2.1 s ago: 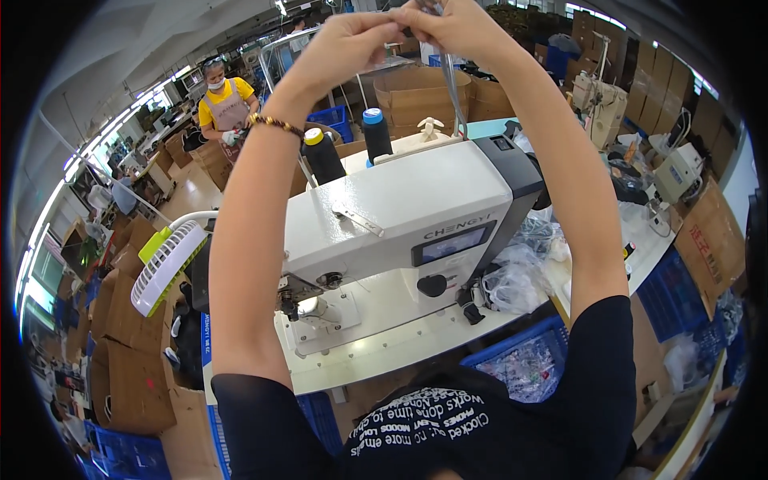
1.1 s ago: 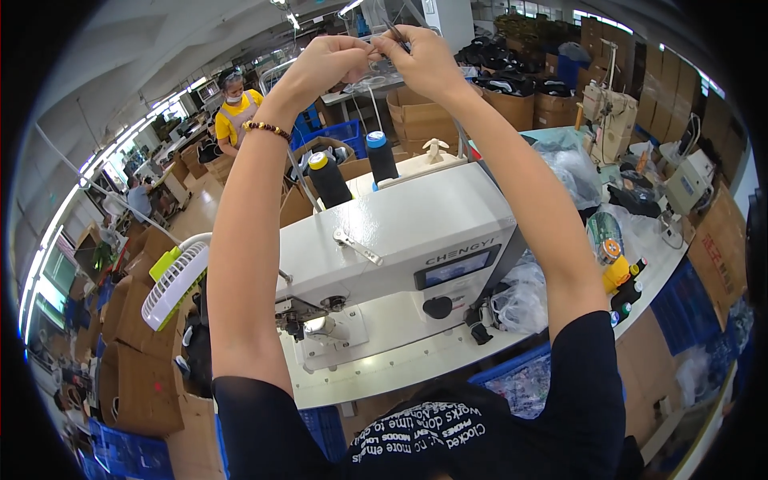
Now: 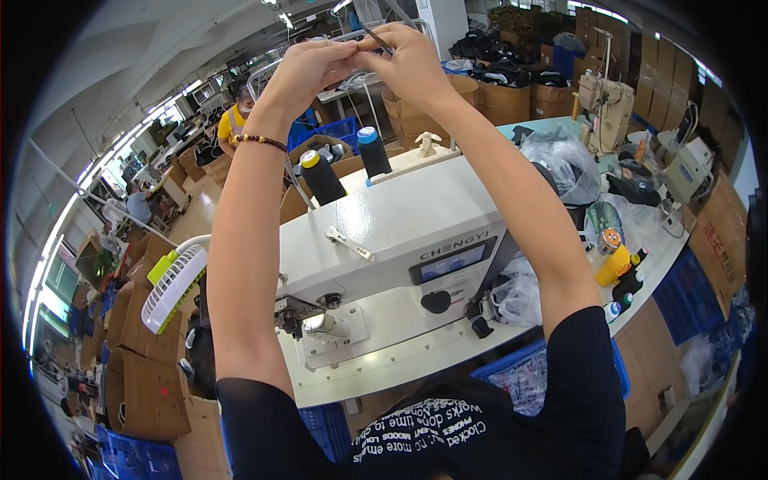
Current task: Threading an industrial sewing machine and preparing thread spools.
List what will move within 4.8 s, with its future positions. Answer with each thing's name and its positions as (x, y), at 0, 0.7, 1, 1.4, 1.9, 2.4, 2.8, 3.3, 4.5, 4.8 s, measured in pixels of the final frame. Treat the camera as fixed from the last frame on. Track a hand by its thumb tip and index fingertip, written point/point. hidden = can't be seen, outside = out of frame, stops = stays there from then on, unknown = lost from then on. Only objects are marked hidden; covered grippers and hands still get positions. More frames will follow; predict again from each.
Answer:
blue-handled thread snips: (379, 41) (423, 60) (416, 63) (431, 74) (453, 69) (476, 207) (378, 302) (379, 311) (371, 342) (373, 362)
long dark spool thread: hidden (368, 50) (368, 48) (376, 47) (388, 46) (356, 271) (341, 305) (395, 272) (405, 279) (386, 315)
left hand: (352, 44)/(359, 50) (358, 40)/(368, 57) (358, 41)/(358, 60) (355, 47)/(356, 63) (359, 48)/(354, 42) (332, 174)/(327, 143) (294, 351)/(294, 341) (333, 368)/(339, 363) (343, 369)/(348, 364) (342, 366)/(346, 361)
right hand: (361, 58)/(361, 44) (392, 46)/(385, 46) (389, 47)/(381, 50) (425, 35)/(416, 46) (425, 49)/(428, 56) (423, 219)/(426, 211) (366, 304)/(375, 293) (366, 307)/(367, 323) (353, 332)/(353, 337) (357, 357)/(356, 372)

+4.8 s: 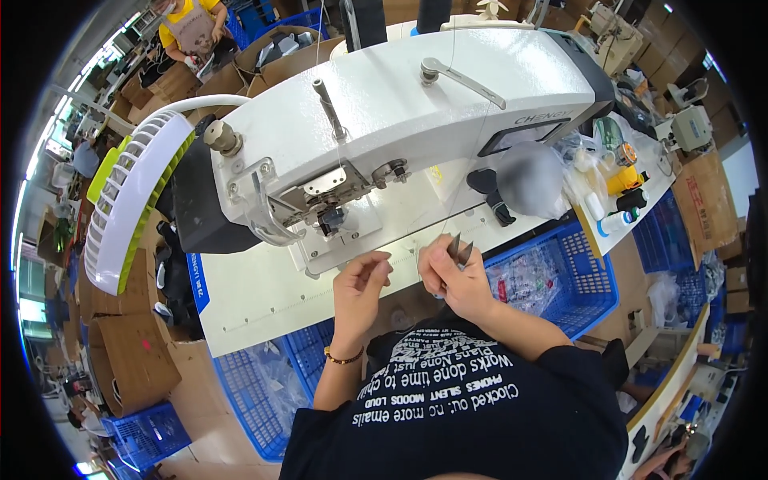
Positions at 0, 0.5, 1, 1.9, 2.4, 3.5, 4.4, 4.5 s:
blue-handled thread snips: (458, 254) (461, 275) (450, 275) (409, 216) (428, 193) (445, 255) (534, 263) (548, 267)
small metal bobbin: (398, 169) (398, 169) (398, 169) (398, 169) (397, 173) (406, 294) hidden hidden
long dark spool thread: (460, 192) (470, 196) (454, 198) (459, 157) (462, 143) (465, 153) stops
left hand: (389, 267)/(391, 259) (450, 268)/(453, 226) (419, 236)/(422, 215) (397, 244)/(415, 250) (402, 265)/(412, 264) (393, 270)/(416, 265) (250, 314)/(260, 317) (253, 312)/(262, 316)
right hand: (438, 250)/(432, 272) (446, 276)/(443, 289) (439, 267)/(432, 286) (401, 199)/(398, 219) (394, 189)/(409, 174) (417, 266)/(414, 260) (525, 267)/(531, 265) (541, 271)/(547, 269)

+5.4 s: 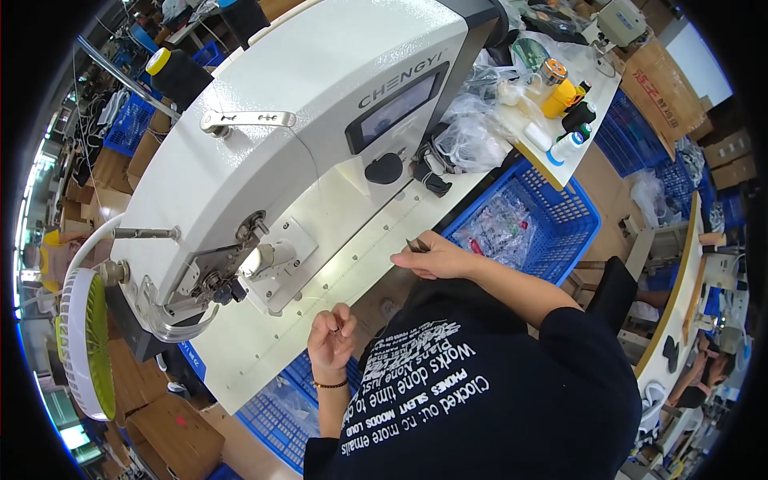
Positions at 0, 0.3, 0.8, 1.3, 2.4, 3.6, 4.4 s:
blue-handled thread snips: (416, 246) (416, 253) (458, 204) (504, 167) (405, 263) (546, 161) (366, 297)
small metal bobbin: (340, 329) (330, 330) (314, 332) hidden hidden hidden (342, 332)
loose dark bobbin thread: (370, 289) (370, 275) (369, 272) (359, 268) (358, 290) (387, 267) (341, 316)
left hand: (317, 320)/(330, 326) (351, 320)/(365, 325) (299, 341)/(306, 339) (252, 349)/(259, 348) (333, 333)/(346, 337) (264, 360)/(272, 354) (323, 332)/(337, 337)
right hand: (396, 258)/(417, 268) (394, 266)/(421, 278) (435, 207)/(455, 222) (482, 166)/(498, 187) (379, 278)/(409, 286) (560, 134)/(560, 151) (355, 316)/(367, 319)

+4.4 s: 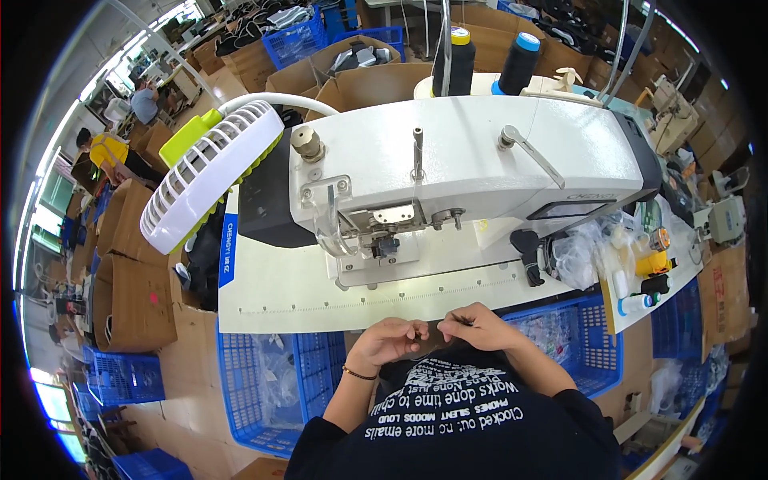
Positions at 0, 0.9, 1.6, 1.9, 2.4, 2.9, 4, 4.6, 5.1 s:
blue-handled thread snips: (462, 320) (468, 319) (603, 284) (628, 285) (556, 292) (447, 330) (612, 274) (449, 318) (475, 311)
small metal bobbin: (419, 336) hidden (394, 334) (356, 322) hidden hidden (318, 321) hidden hidden
loose dark bobbin thread: (432, 323) hidden (503, 299) (495, 295) hidden hidden (467, 295) (452, 309) (439, 321)
left hand: (407, 325)/(415, 337) (419, 336)/(429, 347) (378, 327)/(386, 337) (337, 318)/(346, 325) (368, 321)/(376, 320) (406, 333)/(416, 346) (304, 316)/(310, 321) (433, 324)/(435, 329) (399, 332)/(409, 343)
right hand: (445, 330)/(448, 338) (449, 322)/(456, 340) (615, 258)/(606, 284) (646, 264)/(638, 277) (562, 269)/(547, 278) (429, 343)/(432, 351) (633, 256)/(625, 264) (437, 330)/(430, 317) (454, 316)/(465, 333)

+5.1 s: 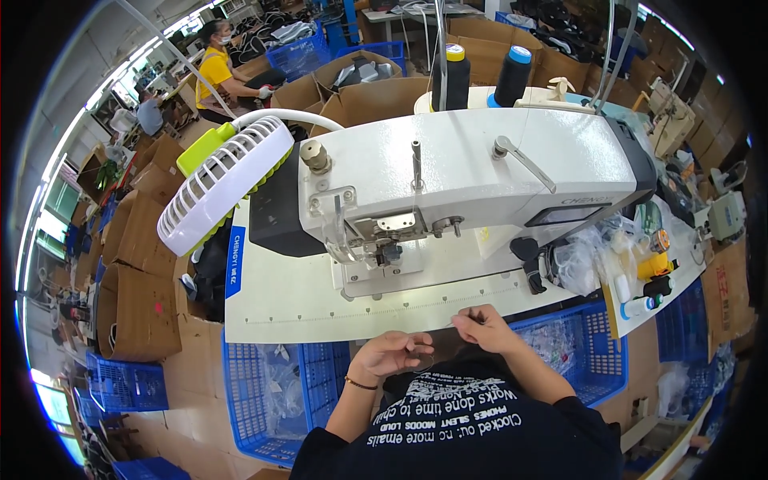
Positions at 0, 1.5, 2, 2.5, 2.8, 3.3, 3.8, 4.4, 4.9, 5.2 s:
blue-handled thread snips: (476, 317) (523, 279) (483, 337) (572, 351) (606, 354) (588, 336) (573, 321) (473, 322) (483, 272) (475, 266)
small metal bobbin: hidden hidden hidden hidden hidden hidden hidden (446, 322) (463, 244) (451, 230)
loose dark bobbin thread: (442, 328) (468, 303) hidden hidden hidden hidden hidden hidden hidden hidden
left hand: (402, 339)/(412, 350) (432, 334)/(427, 349) (455, 321)/(453, 332) (493, 334)/(496, 332) (494, 336)/(497, 328) (484, 354)/(486, 345) (481, 342)/(479, 338) (464, 323)/(451, 293) (439, 313)/(424, 282) (431, 307)/(428, 295)
right hand: (455, 322)/(467, 338) (511, 270)/(511, 289) (466, 347)/(462, 349) (563, 343)/(559, 345) (596, 344)/(592, 347) (566, 300)/(565, 302) (566, 314)/(564, 321) (477, 328)/(467, 307) (459, 260)/(468, 241) (449, 247)/(458, 231)

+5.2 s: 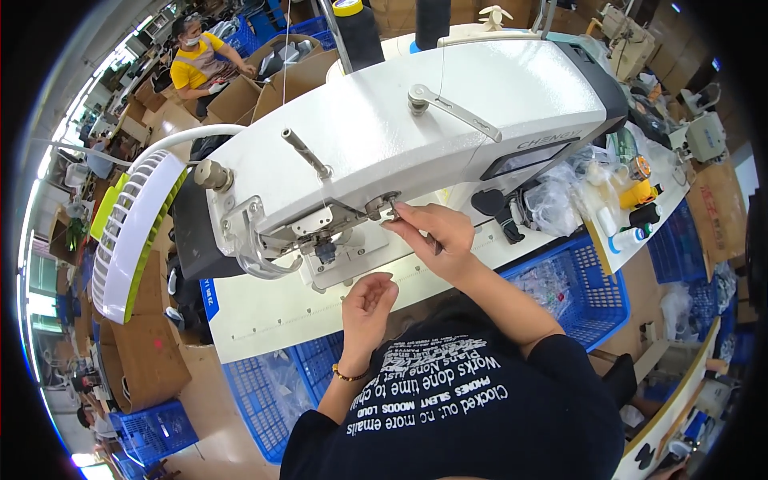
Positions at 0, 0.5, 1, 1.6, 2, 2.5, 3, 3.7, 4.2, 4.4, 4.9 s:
blue-handled thread snips: (430, 240) (512, 179) (456, 262) (487, 248) (507, 239) (413, 251) (457, 211) (445, 223) (426, 245) (426, 241) (461, 224)
long dark spool thread: hidden (473, 149) (452, 199) (455, 237) (447, 202) (446, 167) (464, 153) (463, 153) (453, 160) (376, 239) (374, 238)
left hand: (396, 290)/(391, 277) (394, 282)/(392, 276) (406, 275)/(402, 260) (470, 187)/(476, 157) (427, 274)/(434, 269) (392, 330)/(395, 327) (384, 319)/(387, 314) (382, 325)/(387, 321) (309, 343)/(314, 348) (306, 312)/(314, 311) (338, 290)/(340, 286)
right hand: (396, 224)/(400, 206) (462, 172)/(480, 148) (438, 267)/(442, 267) (469, 315)/(471, 308) (484, 240)/(489, 234) (406, 229)/(401, 212) (421, 204)/(419, 205) (414, 212)/(414, 213) (395, 243)/(396, 242) (396, 240)/(401, 235) (441, 205)/(452, 195)

